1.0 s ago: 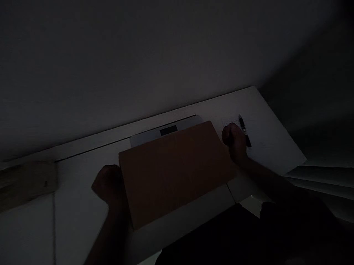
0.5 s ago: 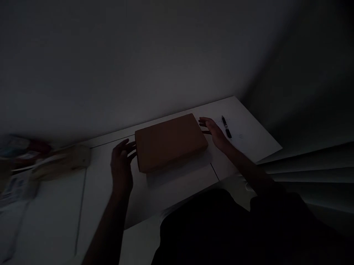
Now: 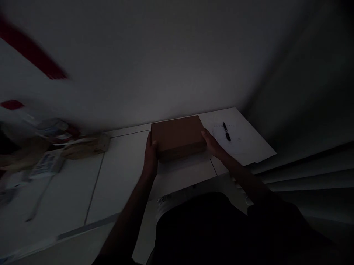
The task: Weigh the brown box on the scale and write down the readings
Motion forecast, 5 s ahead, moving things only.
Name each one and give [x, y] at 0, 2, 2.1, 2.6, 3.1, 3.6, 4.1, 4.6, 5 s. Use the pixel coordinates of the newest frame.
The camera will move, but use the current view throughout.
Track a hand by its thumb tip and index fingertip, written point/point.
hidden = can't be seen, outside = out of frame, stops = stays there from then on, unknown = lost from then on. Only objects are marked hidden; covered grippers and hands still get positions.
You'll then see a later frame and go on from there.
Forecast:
brown cardboard box: [178, 138] [146, 152] stops
black pen: [227, 132] [227, 132] [227, 132] [228, 133] [238, 117] stops
left hand: [156, 141]/[153, 130] [162, 180]/[169, 175] [180, 177]/[188, 174] [231, 166]/[237, 162] [230, 165]/[235, 161] stops
right hand: [202, 131]/[197, 124] [190, 143]/[192, 146] [202, 137]/[203, 139] [225, 128]/[223, 125] [228, 116]/[227, 121] [228, 120]/[230, 124] stops

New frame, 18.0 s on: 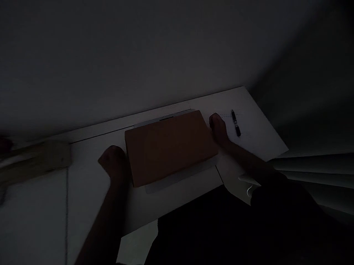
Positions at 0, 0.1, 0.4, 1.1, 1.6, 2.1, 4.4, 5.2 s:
brown cardboard box: [170, 147] [170, 147] [170, 147] [174, 152] [174, 153] [173, 154] [121, 191] [121, 191]
black pen: [236, 123] [236, 123] [236, 123] [236, 123] [236, 123] [236, 123] hidden [256, 106]
left hand: [120, 151]/[118, 159] [120, 152]/[119, 159] [121, 151]/[120, 160] [124, 185]/[125, 155] [138, 175]/[129, 154] [138, 176]/[131, 154] unknown
right hand: [215, 113]/[212, 124] [214, 114]/[211, 124] [217, 113]/[212, 122] [221, 135]/[202, 122] [213, 150]/[200, 126] [213, 148]/[200, 126] [223, 119]/[225, 116] [245, 104]/[243, 104]

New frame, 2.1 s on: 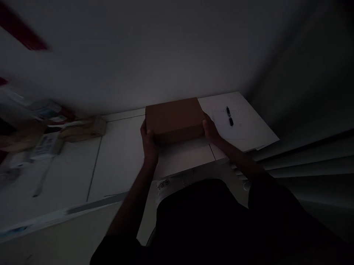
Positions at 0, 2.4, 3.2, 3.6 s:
brown cardboard box: [175, 121] [141, 126] stops
black pen: [230, 116] hidden [245, 101] [244, 106]
right hand: [204, 119]/[197, 109] [218, 109]/[219, 107] [236, 99]/[235, 100] [233, 103]/[234, 107]

